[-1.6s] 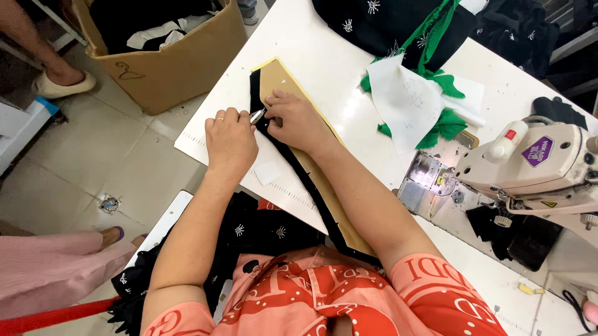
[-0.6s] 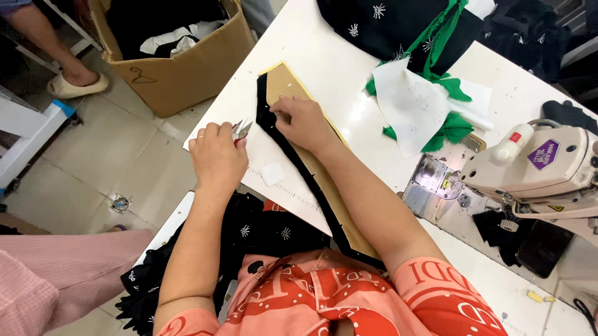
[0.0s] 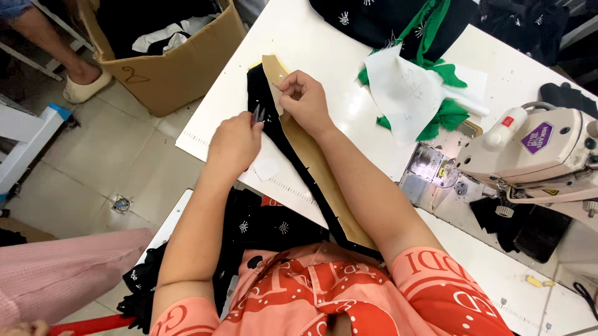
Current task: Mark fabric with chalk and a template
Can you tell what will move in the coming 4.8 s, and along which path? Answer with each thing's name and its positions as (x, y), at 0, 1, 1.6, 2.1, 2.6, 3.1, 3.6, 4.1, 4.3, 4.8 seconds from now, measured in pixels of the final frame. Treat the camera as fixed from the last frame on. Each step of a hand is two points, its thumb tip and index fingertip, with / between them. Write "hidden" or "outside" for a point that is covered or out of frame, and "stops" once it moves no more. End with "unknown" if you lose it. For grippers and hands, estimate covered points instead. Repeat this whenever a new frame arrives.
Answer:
red thread snips: (257, 117) hidden (245, 140) stops
white tailor's chalk: (266, 169) (266, 169) (266, 169) (259, 141) (252, 112) (245, 84) (251, 62) (256, 84) (253, 100) (254, 83)
left hand: (258, 126)/(251, 127) (244, 116)/(237, 104) (269, 139)/(271, 131) (263, 149)/(260, 148) (276, 172)/(264, 157) (243, 91)/(237, 90) (251, 66)/(243, 62) (248, 90)/(242, 98) (247, 104)/(240, 114) (249, 88)/(244, 96)
right hand: (284, 98)/(280, 89) (277, 101)/(275, 94) (272, 102)/(271, 96) (278, 95)/(270, 91) (268, 107)/(260, 92) (263, 111)/(259, 87) (265, 115)/(262, 87) (267, 115)/(263, 87) (266, 114)/(263, 92) (270, 115)/(264, 95)

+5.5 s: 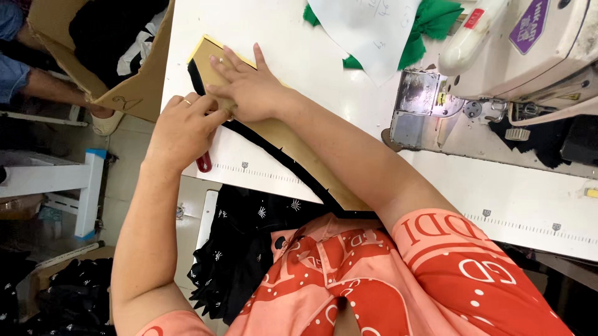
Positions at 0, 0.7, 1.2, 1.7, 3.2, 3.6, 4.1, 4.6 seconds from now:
white tailor's chalk: (196, 92) (199, 108) (224, 111) hidden (227, 110) (233, 115) hidden hidden
left hand: (210, 117)/(224, 115) (189, 109)/(194, 105) (217, 119)/(216, 124) (221, 122)/(222, 117) (217, 116)/(218, 113) (221, 118)/(222, 121) (214, 121)/(228, 118) (220, 122)/(230, 127)
right hand: (231, 108)/(207, 91) (237, 109)/(206, 90) (225, 108)/(204, 94) (233, 114)/(213, 86) (269, 143)/(248, 123) (270, 142)/(249, 124) (278, 145)/(250, 127) (281, 144)/(248, 124)

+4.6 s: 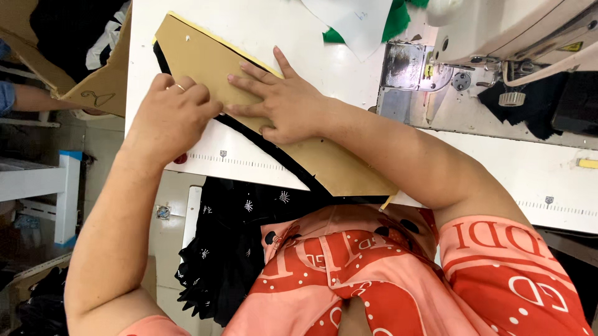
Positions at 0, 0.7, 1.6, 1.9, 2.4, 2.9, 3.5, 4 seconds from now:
white tailor's chalk: hidden hidden (280, 151) (276, 148) (304, 170) (308, 173) (308, 175) (304, 166)
left hand: (195, 109)/(207, 113) (233, 130)/(246, 127) (275, 144)/(275, 145) (266, 140)/(271, 142) (285, 156)/(295, 160) (294, 159)/(299, 166) (298, 172)/(307, 172) (298, 168)/(299, 167)
right hand: (262, 130)/(226, 110) (262, 131)/(227, 106) (306, 162)/(281, 140) (307, 163)/(279, 138) (314, 171)/(277, 130) (312, 171)/(280, 131) (317, 151)/(296, 116) (388, 184)/(384, 158)

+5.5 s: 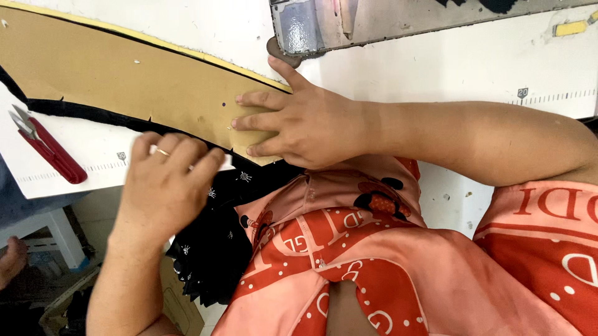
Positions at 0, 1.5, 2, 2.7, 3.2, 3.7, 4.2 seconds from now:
white tailor's chalk: (225, 162) hidden (199, 223) (174, 218) (216, 156) (177, 185) (169, 199)
brown cardboard template: (140, 84) (143, 85) (143, 85) (227, 24) (190, 55) (188, 42) (171, 93)
left hand: (207, 161)/(221, 154) (303, 147)/(310, 149) (198, 224)/(201, 216) (173, 219)/(176, 212) (221, 164)/(214, 157) (178, 185)/(176, 179) (172, 196)/(168, 192)
right hand: (276, 152)/(253, 154) (280, 125)/(256, 138) (283, 169)/(256, 132) (286, 58)/(261, 69) (249, 176)/(233, 164) (292, 107)/(279, 96) (270, 163)/(268, 158)

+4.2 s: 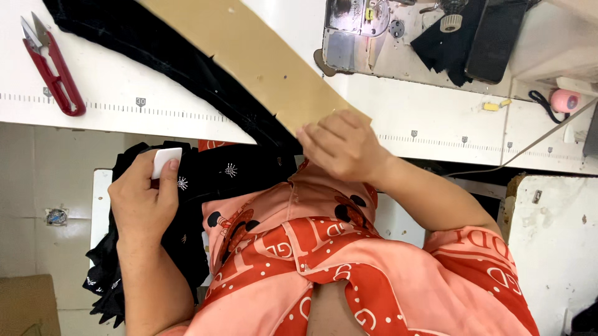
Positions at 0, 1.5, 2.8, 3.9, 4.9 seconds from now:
white tailor's chalk: (166, 161) (252, 124) (218, 113) (126, 147) (156, 124)
brown cardboard template: (248, 51) (206, 53) (186, 21) (181, 45) (158, 55)
left hand: (172, 158)/(166, 155) (255, 131)/(244, 136) (219, 124)/(209, 128) (128, 141)/(130, 144) (158, 127)/(152, 125)
right hand: (300, 138)/(298, 135) (281, 143)/(280, 138) (282, 135)/(271, 120) (300, 124)/(301, 128) (289, 142)/(283, 138)

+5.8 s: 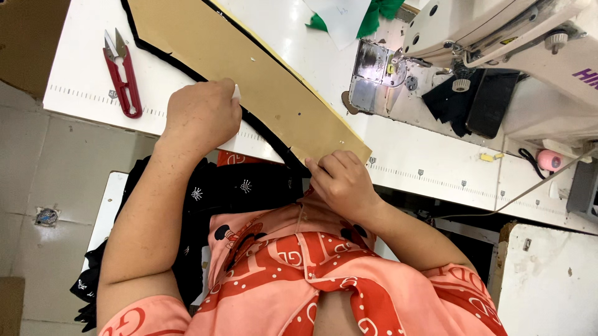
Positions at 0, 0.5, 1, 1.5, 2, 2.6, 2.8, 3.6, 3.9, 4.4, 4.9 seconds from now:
white tailor's chalk: (235, 91) (239, 93) (241, 93) (234, 95) (226, 97) (211, 51) (231, 118) (250, 120) (250, 121) (229, 131) (259, 121)
brown cardboard template: (248, 75) (242, 56) (280, 26) stops
black embroidered fabric piece: (249, 119) (249, 119) (249, 119) (249, 119) (249, 119) (261, 84) (257, 86) (330, 118) stops
left hand: (230, 100)/(224, 108) (233, 103)/(227, 107) (235, 103)/(228, 106) (241, 99)/(232, 106) (226, 106)/(212, 109) (211, 62)/(195, 63) (236, 119)/(231, 121) (251, 121)/(239, 136) (249, 122)/(238, 137) (230, 130)/(218, 145) (253, 118)/(250, 121)
right hand: (312, 167)/(308, 163) (360, 107)/(352, 105) (298, 123)/(282, 106) (258, 125)/(252, 113) (270, 126)/(255, 99) (331, 152)/(333, 140) (340, 147)/(341, 144) (273, 136)/(266, 131) (283, 142)/(270, 137) (289, 147)/(271, 135) (273, 134)/(274, 123)

